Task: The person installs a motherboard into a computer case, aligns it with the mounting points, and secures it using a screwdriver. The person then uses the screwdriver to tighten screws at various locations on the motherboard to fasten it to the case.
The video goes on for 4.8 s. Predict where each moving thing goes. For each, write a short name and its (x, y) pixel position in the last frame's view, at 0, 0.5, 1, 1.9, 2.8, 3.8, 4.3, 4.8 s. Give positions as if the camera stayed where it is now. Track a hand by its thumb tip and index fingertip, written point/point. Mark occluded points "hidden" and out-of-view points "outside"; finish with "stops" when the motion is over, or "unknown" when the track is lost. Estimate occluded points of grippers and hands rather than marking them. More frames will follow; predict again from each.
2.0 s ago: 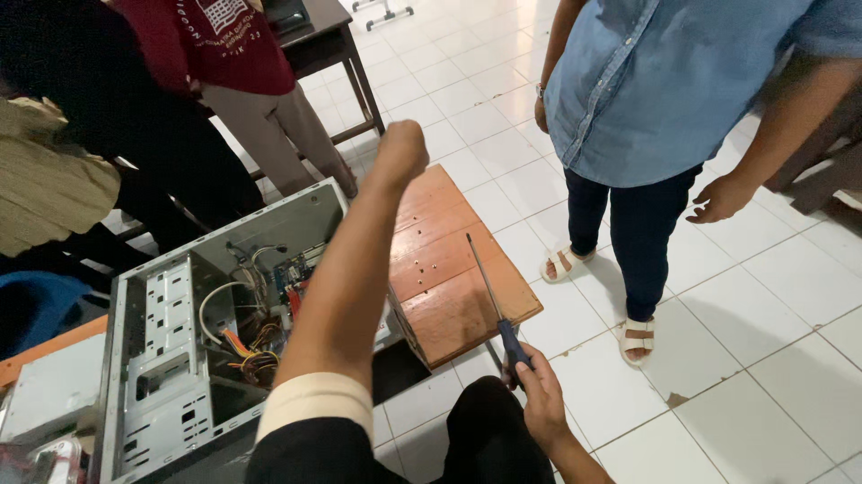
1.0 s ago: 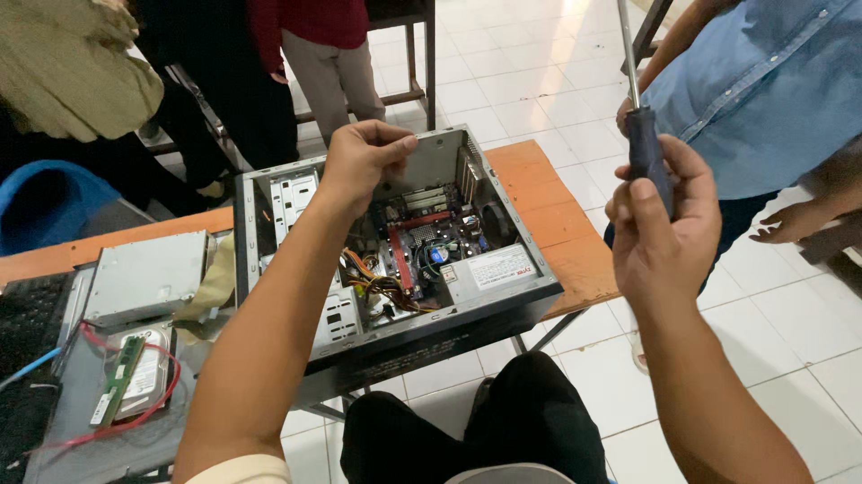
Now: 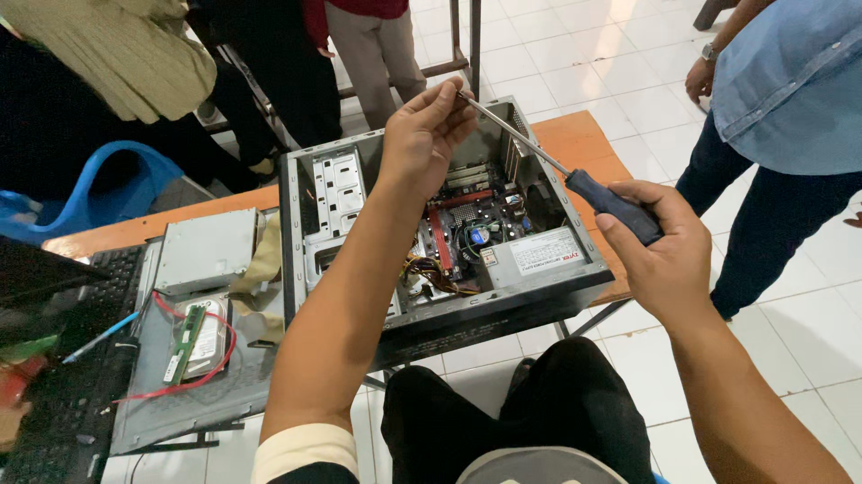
blue-handled screwdriver: (566, 172) (558, 175) (560, 172) (577, 168) (607, 151) (563, 126) (521, 110) (511, 110)
small metal screw: (459, 91) (461, 92) (458, 89) (471, 108) (480, 128) (481, 147) hidden hidden
left hand: (450, 90)/(460, 83) (453, 84)/(459, 81) (449, 79)/(461, 76) (464, 100)/(475, 103) (476, 125)/(482, 126) (471, 149)/(475, 150) (475, 168)/(498, 160) (488, 188)/(500, 187)
right hand: (605, 217)/(616, 191) (592, 222)/(605, 196) (594, 217)/(605, 193) (612, 208)/(624, 184) (674, 148)/(694, 149) (613, 115)/(639, 86) (537, 103)/(533, 61) (517, 115)/(501, 85)

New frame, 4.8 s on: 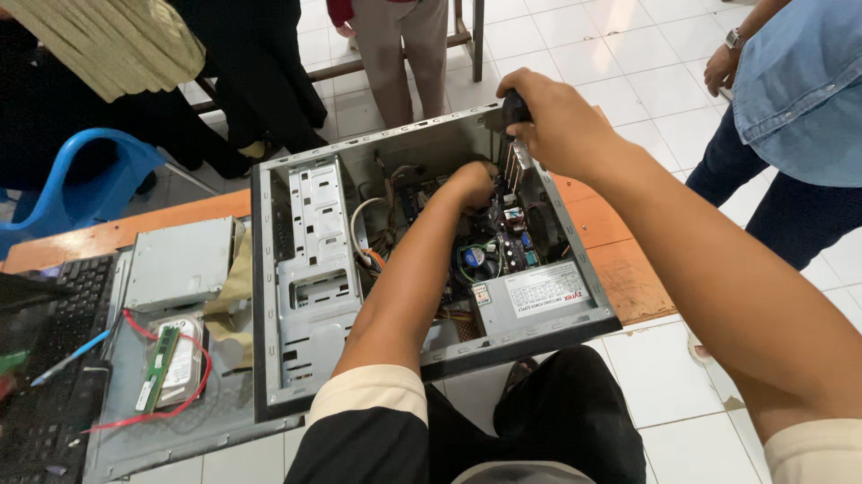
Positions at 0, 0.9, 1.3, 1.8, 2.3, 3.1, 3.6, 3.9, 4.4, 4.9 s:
blue-handled screwdriver: (515, 124) (510, 126) (504, 123) (503, 108) (505, 102) (515, 96) stops
left hand: (489, 194)/(501, 192) (484, 196)/(494, 196) (495, 181)/(497, 190) (449, 180)/(449, 167) (404, 157)/(400, 115) (408, 166)/(401, 120) stops
right hand: (521, 129)/(504, 94) (516, 131)/(498, 106) (506, 126)/(490, 92) (502, 112)/(521, 76) (503, 104)/(519, 64) (488, 106)/(539, 98) (488, 101)/(532, 81) (515, 104)/(527, 56) (512, 103)/(530, 66) (496, 102)/(539, 80)

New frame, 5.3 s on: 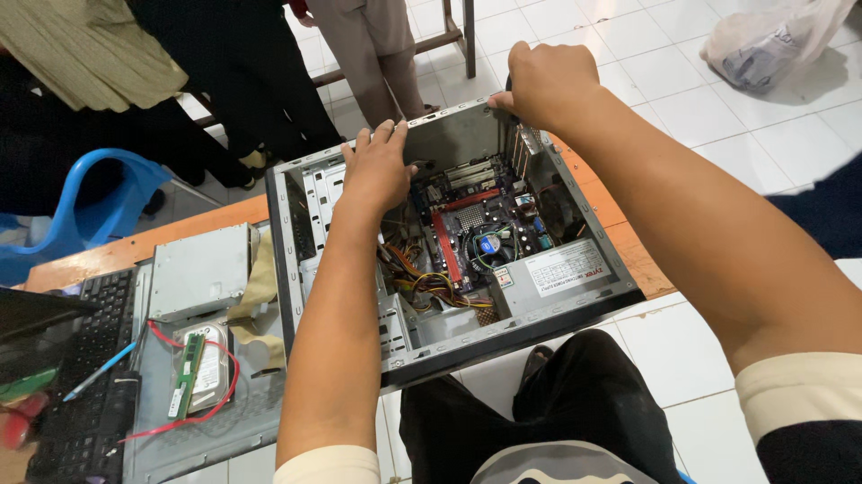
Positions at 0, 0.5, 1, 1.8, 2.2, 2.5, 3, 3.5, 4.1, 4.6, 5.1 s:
blue-handled screwdriver: (509, 89) (509, 91) (511, 91) (507, 89) (507, 92) (504, 92) (501, 95) (502, 94) (501, 96) (505, 94) (613, 51)
right hand: (489, 101)/(530, 74) (491, 106)/(532, 52) (490, 104)/(531, 45) (489, 99)/(530, 71) (501, 101)/(527, 70) (500, 102)/(521, 75) (497, 106)/(519, 71) (495, 106)/(521, 75) (492, 106)/(520, 78) (495, 102)/(521, 76) (665, 21)/(704, 27)

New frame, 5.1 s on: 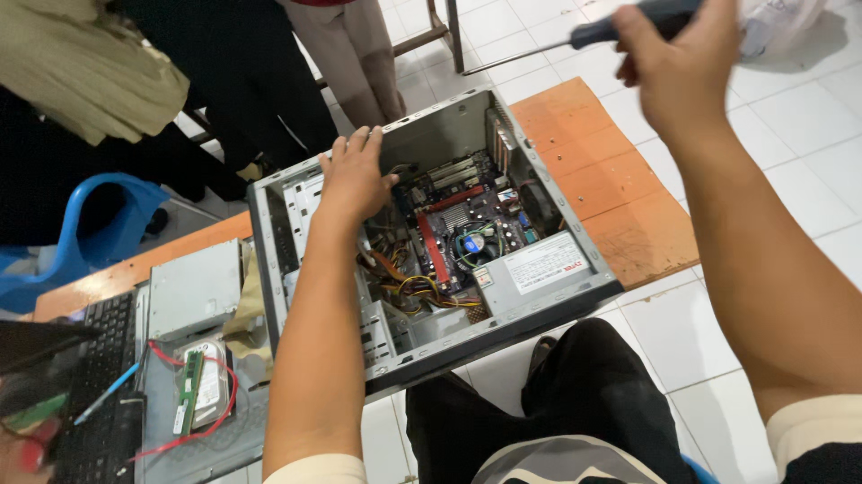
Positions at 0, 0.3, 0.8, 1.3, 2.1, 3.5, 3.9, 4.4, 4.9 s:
blue-handled screwdriver: (572, 40) (672, 127) (692, 210) (693, 214) (688, 210) (713, 179) (635, 150) (587, 141) (551, 132)
small metal screw: hidden hidden (604, 186) (604, 186) (602, 185) (589, 146) (485, 135) (463, 133) (424, 130)
left hand: (395, 176)/(377, 128) (392, 178)/(377, 128) (393, 178)/(375, 129) (390, 178)/(375, 129) (392, 179)/(376, 128) (419, 142)/(411, 96) (494, 147)/(487, 110) (455, 131)/(454, 120) (404, 112)/(409, 129)
right hand: (621, 6)/(661, 9) (739, 122)/(773, 127) (743, 214)/(774, 217) (744, 220)/(770, 225) (735, 214)/(762, 216) (786, 185)/(812, 187) (711, 146)/(732, 145) (656, 131)/(678, 131) (608, 119)/(634, 119)

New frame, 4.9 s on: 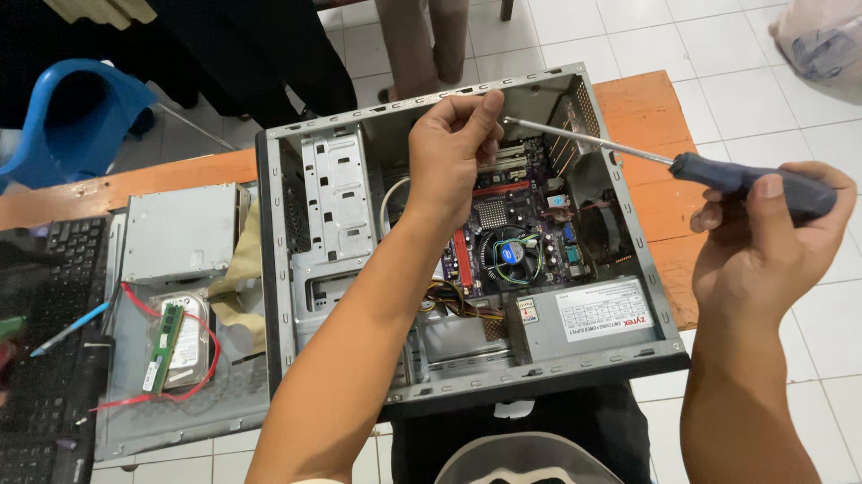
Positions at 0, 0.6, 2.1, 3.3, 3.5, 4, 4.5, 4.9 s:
blue-handled screwdriver: (672, 164) (680, 166) (732, 185) (810, 230) (810, 230) (793, 224) (760, 196) (682, 154)
small metal screw: (506, 120) (510, 119) (532, 100) (559, 176) (560, 174) (556, 170) (559, 172) (545, 176)
left hand: (496, 96)/(492, 117) (502, 107)/(496, 91) (525, 116)/(531, 104) (568, 181)/(573, 177) (569, 179)/(575, 175) (564, 179)/(569, 172) (560, 178)/(565, 175) (533, 182)/(538, 176)
right hand: (769, 175)/(793, 177) (776, 184)/(792, 175) outside outside outside outside outside (782, 157)/(818, 86)

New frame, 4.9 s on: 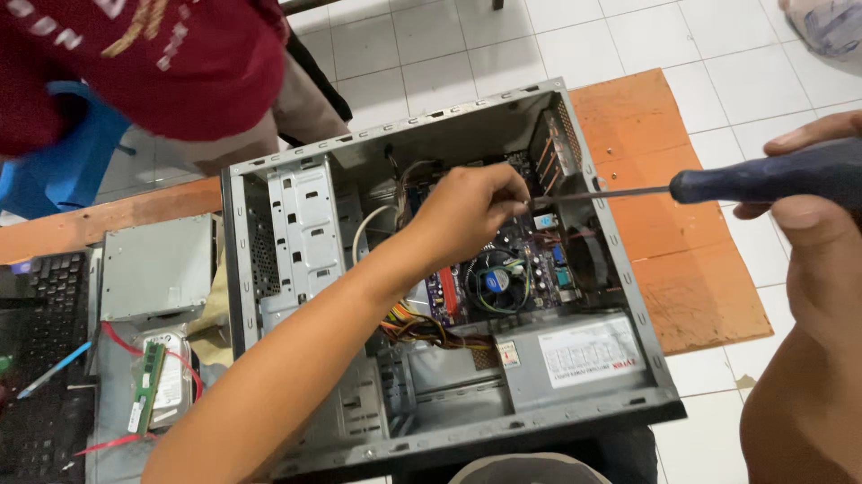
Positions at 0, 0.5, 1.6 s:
blue-handled screwdriver: (677, 188) (583, 115) (543, 134)
left hand: (517, 210)/(523, 204) (503, 203)/(507, 196) (489, 211)/(503, 207)
right hand: (792, 199)/(834, 112) (590, 140)/(648, 48) (562, 143)/(622, 36)

